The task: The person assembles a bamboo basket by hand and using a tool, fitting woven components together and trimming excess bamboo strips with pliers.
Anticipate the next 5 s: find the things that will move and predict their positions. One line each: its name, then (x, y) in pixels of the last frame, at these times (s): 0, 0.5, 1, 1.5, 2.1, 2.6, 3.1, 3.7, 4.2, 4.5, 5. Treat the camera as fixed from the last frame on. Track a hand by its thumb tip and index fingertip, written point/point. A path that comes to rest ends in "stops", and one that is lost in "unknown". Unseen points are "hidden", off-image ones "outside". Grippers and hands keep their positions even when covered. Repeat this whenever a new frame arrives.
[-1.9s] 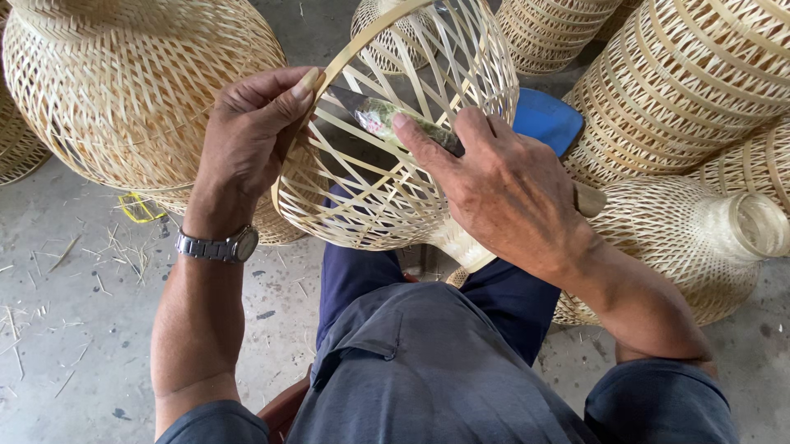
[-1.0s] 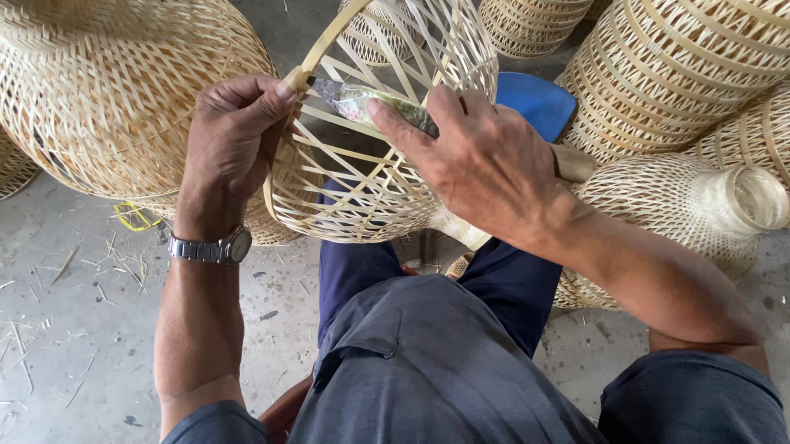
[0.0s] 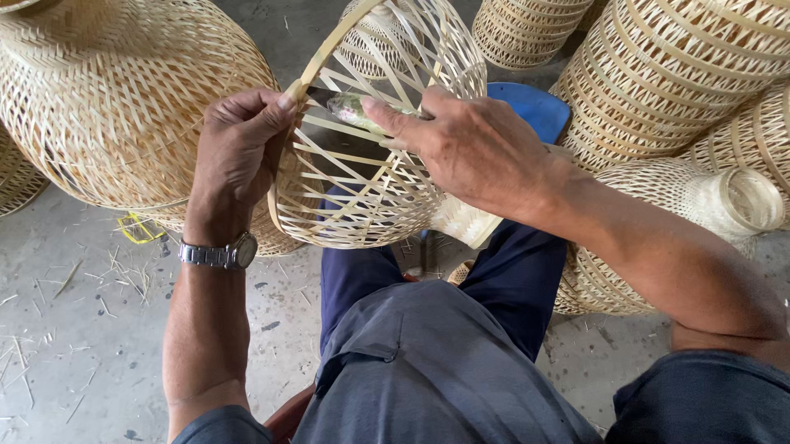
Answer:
open-weave bamboo basket: (385, 138) (381, 134) (389, 118) (400, 127) (379, 94) (384, 97) (390, 95) (392, 94) (380, 94) (377, 95) (395, 89)
knife with wrapped blade and wooden handle: (397, 118) (396, 110) (438, 95) (464, 187) (471, 209) (477, 211) stops
long thin bamboo strip: hidden hidden hidden hidden (490, 174) (490, 174) (490, 174) (490, 174) (490, 179) (481, 173) (471, 168)
left hand: (284, 99)/(288, 106) (281, 95)/(289, 101) (311, 54)/(319, 63) (333, 41)/(318, 73) (338, 84)/(343, 86) (340, 83)/(346, 87) (351, 81)/(356, 85) (350, 76)/(356, 81) (341, 80)/(346, 82) (338, 84)/(343, 87) (356, 94)/(354, 82)
right hand: (411, 132)/(368, 102) (414, 126)/(365, 106) (434, 111)/(402, 80) unknown

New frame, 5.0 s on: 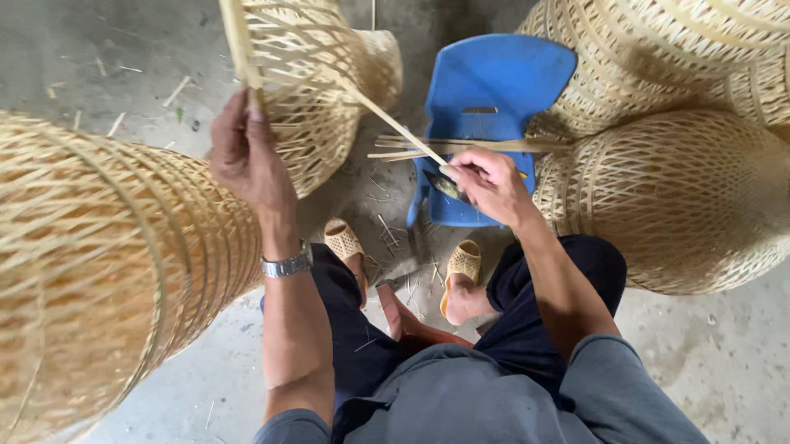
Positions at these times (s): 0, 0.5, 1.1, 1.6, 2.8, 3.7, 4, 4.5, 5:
open-weave bamboo basket: (309, 86) (413, 129) (447, 308) (396, 363) (430, 366) (441, 331) (428, 311) (410, 313) (406, 304)
long thin bamboo strip: (444, 164) (480, 243) (676, 332) outside outside outside outside outside outside
left hand: (251, 112)/(240, 93) (301, 158)/(288, 117) (149, 335)/(129, 291) (83, 275)/(103, 253) (363, 351)/(182, 283) (367, 320)/(175, 262) (364, 301)/(219, 218) (361, 315)/(231, 216) (358, 302)/(218, 204)
right hand: (449, 172)/(452, 173) (479, 243)/(476, 231) (641, 303)/(641, 288) (555, 424)/(581, 407) outside (564, 443)/(562, 419) (555, 432)/(544, 416) outside/(514, 443) (514, 407)/(499, 387)

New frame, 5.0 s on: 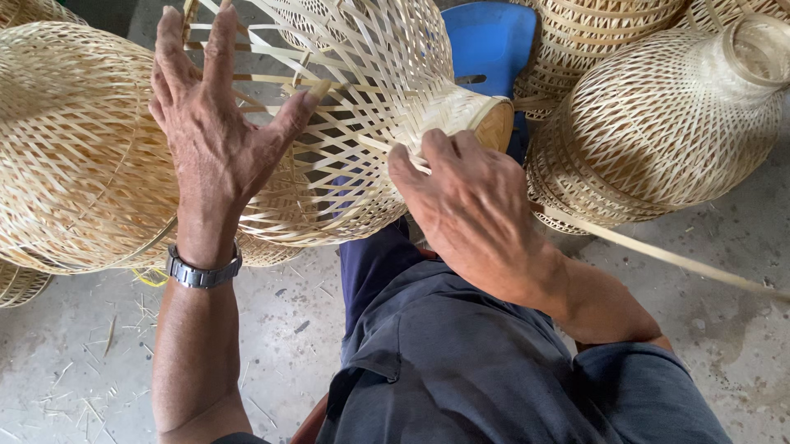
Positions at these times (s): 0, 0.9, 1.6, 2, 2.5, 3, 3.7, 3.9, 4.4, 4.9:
open-weave bamboo basket: (348, 113) (349, 109) (345, 107) (342, 105) (339, 107) (339, 109) (330, 113) stops
long thin bamboo strip: (549, 212) (547, 251) (533, 259) (528, 255) (518, 251) (503, 240) hidden hidden hidden hidden
left hand: (313, 104)/(226, 13) (314, 101)/(226, 5) (309, 99)/(223, 12) (319, 134)/(218, 16) (311, 148)/(215, 29) (304, 149)/(194, 27) (292, 139)/(210, 44) (293, 139)/(211, 46) (280, 139)/(201, 46) (288, 143)/(213, 49)
right hand: (423, 170)/(405, 145) (400, 182)/(384, 144) (385, 188)/(372, 141) (380, 185)/(368, 141) (374, 185)/(363, 148) (365, 178)/(357, 145) (356, 182)/(348, 152) (356, 185)/(347, 154) (371, 185)/(356, 152) (360, 183)/(349, 148)

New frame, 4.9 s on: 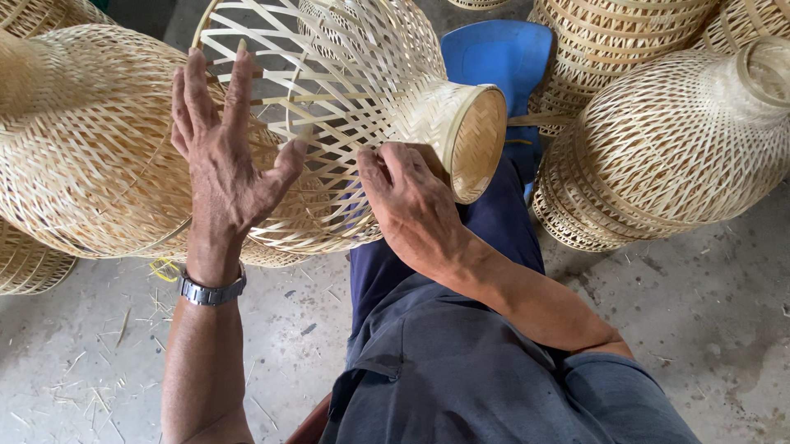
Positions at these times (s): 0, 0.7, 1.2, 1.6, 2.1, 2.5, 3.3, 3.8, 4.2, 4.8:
open-weave bamboo basket: (346, 113) (333, 116) (336, 112) (337, 112) (335, 120) (339, 119) (337, 133) (335, 132) (337, 138) (324, 135)
long thin bamboo strip: hidden (447, 214) (712, 158) (623, 177) (488, 173) (468, 170) (484, 173) (423, 246) (408, 219) (381, 171)
left hand: (307, 144)/(245, 58) (284, 133)/(220, 59) (286, 129)/(228, 55) (283, 132)/(229, 48) (225, 122)/(207, 53) (278, 138)/(289, 121) (259, 159)/(229, 112) (292, 180)/(260, 127) (295, 184)/(261, 135) (272, 141)/(234, 106)
right hand: (372, 182)/(363, 149) (542, 279)/(531, 274) (699, 241)/(701, 247) (633, 178)/(626, 179) (441, 164)/(427, 156) (377, 228)/(360, 216) (443, 169)/(456, 141) (377, 236)/(380, 180) (330, 211)/(327, 163) (403, 182)/(379, 145)

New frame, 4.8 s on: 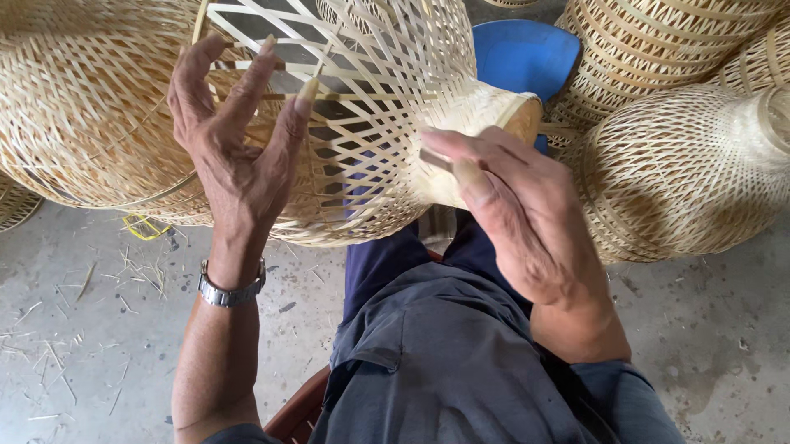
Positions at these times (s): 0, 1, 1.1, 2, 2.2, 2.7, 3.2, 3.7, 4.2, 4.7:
long thin bamboo strip: (438, 160) (521, 222) (517, 221) (500, 236) (495, 231) (483, 227) (481, 224) (490, 225) (485, 213) (489, 206)
left hand: (309, 107)/(276, 62) (311, 98)/(280, 54) (311, 98)/(280, 53) (312, 102)/(279, 51) (316, 103)/(282, 52) (313, 104)/(286, 56) (302, 101)/(284, 57) (299, 103)/(278, 59) (290, 103)/(274, 65) (260, 101)/(218, 48)
right hand: (462, 176)/(439, 133) (410, 180)/(390, 143) (409, 180)/(389, 143) (394, 177)/(372, 138) (393, 175)/(369, 137) (382, 170)/(357, 131) (382, 167)/(352, 133) (367, 154)/(351, 121) (357, 143)/(341, 121) (356, 139)/(347, 122)

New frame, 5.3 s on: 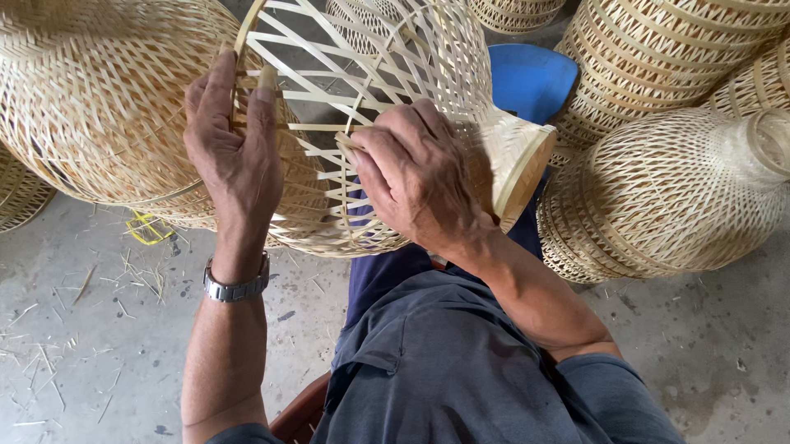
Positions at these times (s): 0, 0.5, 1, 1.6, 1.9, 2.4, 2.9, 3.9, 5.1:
long thin bamboo strip: (358, 148) hidden hidden (394, 179) (393, 185) (388, 177) (387, 172) (376, 176) (382, 177)
left hand: (268, 83)/(230, 50) (311, 120)/(228, 47) (318, 166)/(250, 47) (320, 159)/(219, 46) (321, 159)/(222, 47) (317, 154)/(232, 47) (316, 160)/(229, 49) (308, 153)/(241, 45) (303, 106)/(252, 35)
right hand: (351, 156)/(358, 143) (358, 165)/(352, 139) (361, 180)/(349, 141) (404, 204)/(403, 181) (402, 204)/(405, 188) (397, 191)/(402, 179) (412, 181)/(407, 167) (382, 195)/(387, 176) (395, 198)/(398, 179)

